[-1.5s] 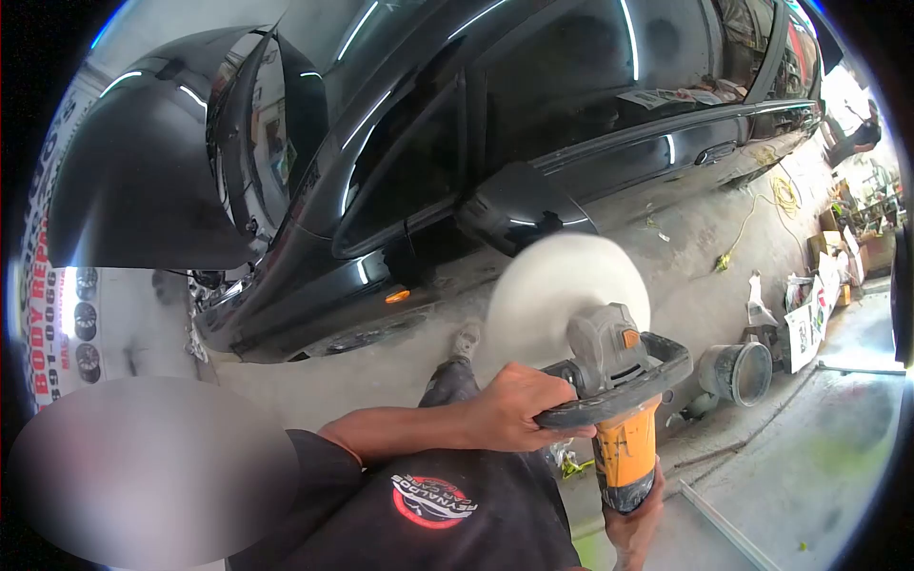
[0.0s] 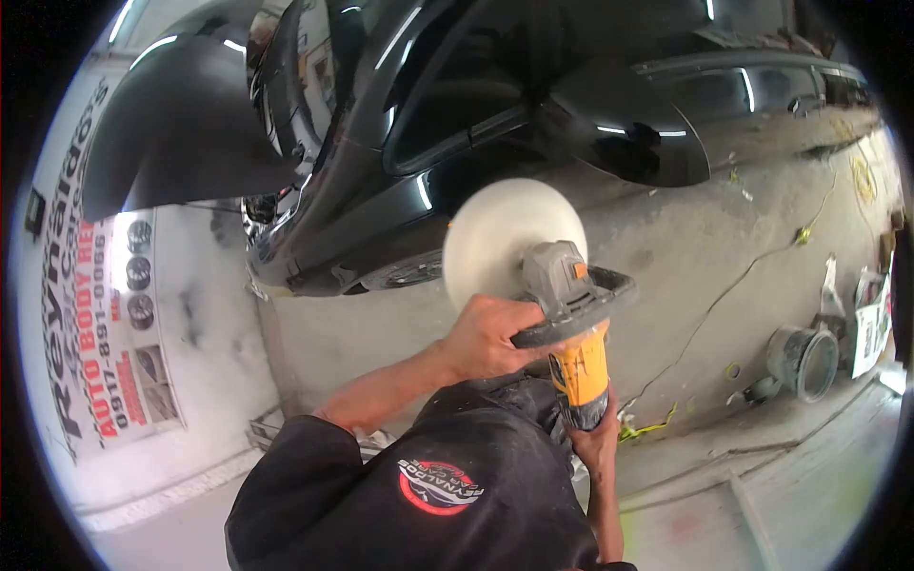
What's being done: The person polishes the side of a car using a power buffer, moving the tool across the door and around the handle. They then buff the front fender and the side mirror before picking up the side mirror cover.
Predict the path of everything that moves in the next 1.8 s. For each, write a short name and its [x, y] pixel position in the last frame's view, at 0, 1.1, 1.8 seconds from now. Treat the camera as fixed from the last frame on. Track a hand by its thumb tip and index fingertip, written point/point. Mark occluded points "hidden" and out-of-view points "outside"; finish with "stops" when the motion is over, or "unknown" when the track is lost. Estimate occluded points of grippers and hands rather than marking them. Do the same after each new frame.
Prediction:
orange power buffer with white pad: [560, 303] [666, 379] [554, 340]
left hand: [558, 349]/[539, 334] [677, 445]/[681, 405] [581, 339]/[564, 325]
right hand: [570, 417]/[608, 379] [638, 475]/[681, 435] [699, 150]/[748, 126]

